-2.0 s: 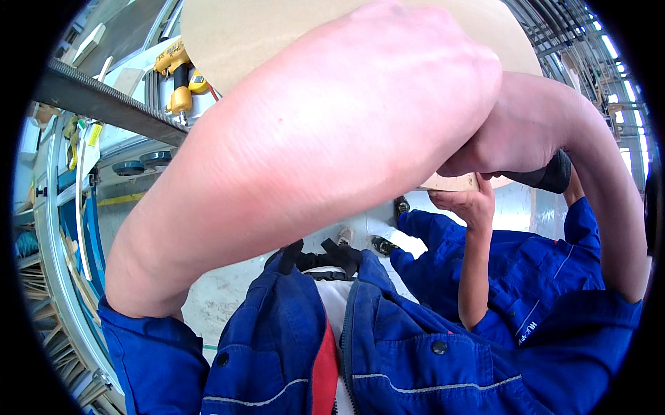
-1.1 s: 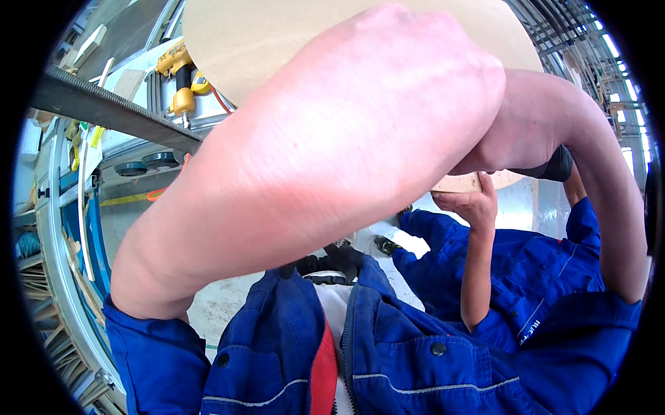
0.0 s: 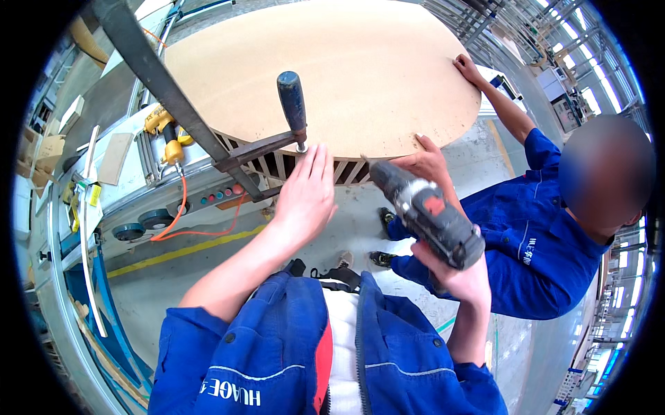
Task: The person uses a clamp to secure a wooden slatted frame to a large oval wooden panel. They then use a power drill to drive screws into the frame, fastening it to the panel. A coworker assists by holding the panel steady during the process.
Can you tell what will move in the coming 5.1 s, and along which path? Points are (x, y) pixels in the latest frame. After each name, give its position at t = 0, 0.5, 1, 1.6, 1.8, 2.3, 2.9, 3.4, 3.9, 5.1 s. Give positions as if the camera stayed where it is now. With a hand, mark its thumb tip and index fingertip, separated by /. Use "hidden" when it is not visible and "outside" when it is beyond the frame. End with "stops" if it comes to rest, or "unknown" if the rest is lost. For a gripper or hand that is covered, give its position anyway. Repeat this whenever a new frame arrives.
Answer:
black cordless drill: (431, 215) (420, 210) (396, 143) (384, 135) (388, 139) (399, 170) (382, 162) (384, 131) (383, 113) (362, 56)
left hand: (333, 202)/(326, 161) (326, 215)/(318, 208) (274, 224)/(274, 225) (335, 214)/(338, 207) (348, 184)/(344, 174) (356, 155)/(350, 159) (353, 154)/(347, 150) (370, 150)/(338, 119) (375, 166)/(344, 124) (248, 136)/(246, 133)
right hand: (418, 249)/(423, 227) (409, 245)/(409, 223) (402, 178)/(394, 161) (399, 171)/(390, 155) (401, 176)/(389, 153) (399, 202)/(377, 176) (401, 202)/(389, 178) (418, 178)/(404, 146) (423, 157)/(409, 137) (395, 82)/(383, 82)

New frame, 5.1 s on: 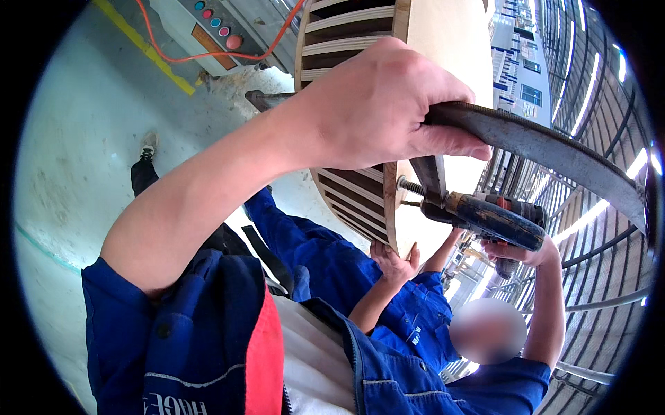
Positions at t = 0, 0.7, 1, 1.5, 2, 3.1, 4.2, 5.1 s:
black cordless drill: (504, 213) (488, 247) (489, 248) (491, 256) (493, 258) (442, 259) (298, 337) (340, 319)
left hand: (470, 155)/(455, 125) (480, 151)/(461, 128) (481, 151)/(466, 128) (480, 152)/(466, 127) (480, 153)/(461, 127) (467, 137)/(453, 96) (350, 333)/(353, 302) (351, 361)/(392, 280)
right hand: (487, 250)/(483, 236) (480, 275)/(477, 254) (485, 267)/(480, 243) (432, 234)/(409, 229) (413, 236)/(390, 229) (395, 282)/(397, 260) (275, 333)/(293, 331) (307, 303)/(337, 293)

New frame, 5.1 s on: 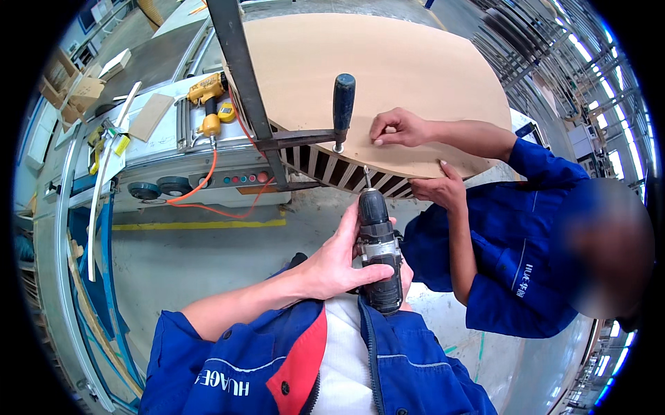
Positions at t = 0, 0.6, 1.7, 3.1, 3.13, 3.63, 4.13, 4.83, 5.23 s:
black cordless drill: (379, 249) (453, 206) (441, 149) (438, 136) (438, 136) (432, 116) (407, 102) (403, 86) (402, 90)
small dark screw: hidden (375, 182) (364, 149) (363, 152) stops
left hand: (390, 271)/(376, 197) (379, 187)/(388, 179) (369, 154)/(364, 144) (367, 157)/(364, 155) (367, 156)/(364, 155) (369, 163)/(360, 153) (367, 118)/(386, 112) (374, 112)/(387, 104) (374, 116)/(380, 106)
right hand: (366, 258)/(377, 237) (428, 250)/(436, 230) (436, 184)/(435, 162) (447, 170)/(441, 152) (448, 167)/(441, 148) (446, 152)/(439, 141) (422, 128)/(422, 111) (440, 108)/(431, 102) (444, 109)/(433, 100)

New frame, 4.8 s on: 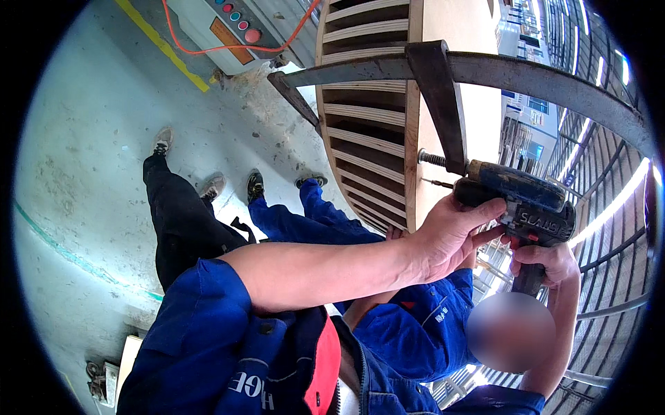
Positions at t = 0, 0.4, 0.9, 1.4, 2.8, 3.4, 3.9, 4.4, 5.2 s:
black cordless drill: (528, 216) (525, 215) (525, 216) (524, 215) (517, 215) (516, 214) (512, 218) (512, 216) (480, 266)
left hand: (503, 201)/(500, 196) (499, 204)/(503, 198) (500, 205)/(503, 195) (498, 205)/(500, 194) (494, 214)/(497, 198) (492, 216)/(488, 203) (482, 228)/(484, 203) (477, 224)/(479, 204) (367, 204)/(417, 153)
right hand: (518, 257)/(511, 233) (517, 260)/(512, 234) (516, 260)/(512, 237) (515, 259)/(511, 234) (506, 262)/(504, 233) (504, 258)/(503, 223) (504, 252)/(503, 219) (499, 251)/(499, 221) (455, 307)/(460, 285)

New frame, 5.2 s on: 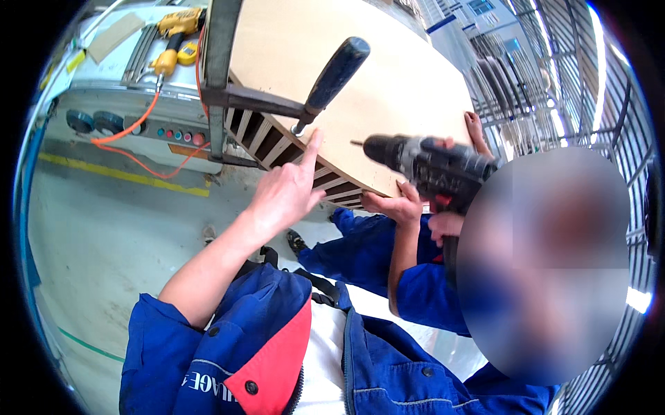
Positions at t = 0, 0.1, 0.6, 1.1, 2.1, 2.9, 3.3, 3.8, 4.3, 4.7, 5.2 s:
black cordless drill: (436, 169) (440, 201) (362, 295) (246, 254) (126, 38) (126, 58) stops
steel F-clamp with blue handle: (215, 95) (215, 95) (215, 95) (215, 95) (215, 95) (215, 95) (222, 91) (206, 77) (196, 74) (193, 82) (186, 90)
left hand: (313, 193)/(313, 131) (317, 217)/(330, 159) (288, 269)/(292, 254) (268, 293)/(274, 248) (122, 57)/(120, 58) outside/(342, 20) (326, 31)/(327, 38) (378, 60)/(332, 55) (319, 42)/(327, 51) (378, 84)/(333, 80) (304, 59)/(314, 64)
right hand: (433, 226)/(430, 202) (426, 251)/(421, 219) (338, 310)/(347, 301) (234, 284)/(241, 236) (287, 173)/(309, 160) (296, 155)/(310, 160) (304, 149)/(310, 150) (192, 100)/(246, 103) (209, 93)/(237, 91) (206, 101)/(217, 100) (197, 100)/(215, 102)

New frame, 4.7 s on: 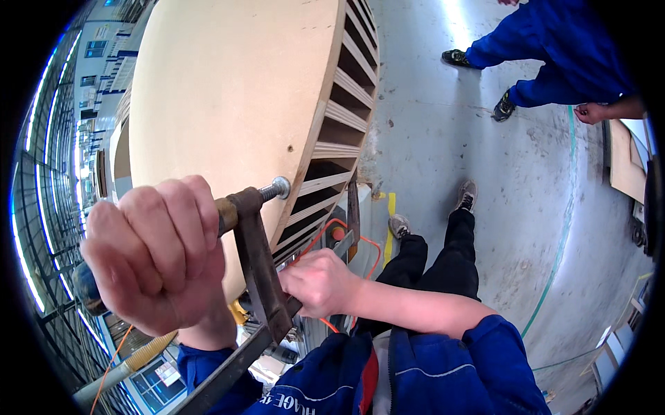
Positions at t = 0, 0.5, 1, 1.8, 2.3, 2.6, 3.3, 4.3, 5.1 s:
steel F-clamp with blue handle: (275, 324) (287, 317) (280, 322) (269, 322) (261, 322) (250, 326) (251, 330) (335, 372) (394, 357)
left hand: (86, 266)/(154, 282) (166, 351)/(165, 297) (127, 360)/(147, 294) (106, 363)/(115, 308) (79, 272)/(71, 210) (125, 285)/(91, 244) (132, 273)/(93, 225) (222, 338)/(168, 311) (159, 263)/(173, 238)
right hand: (291, 294)/(286, 286) (294, 302)/(290, 284) (296, 300)/(286, 288) (288, 297)/(282, 289) (277, 294)/(271, 289) (268, 296)/(275, 291) (261, 294)/(269, 291) (356, 341)/(354, 335) (412, 316)/(417, 316)

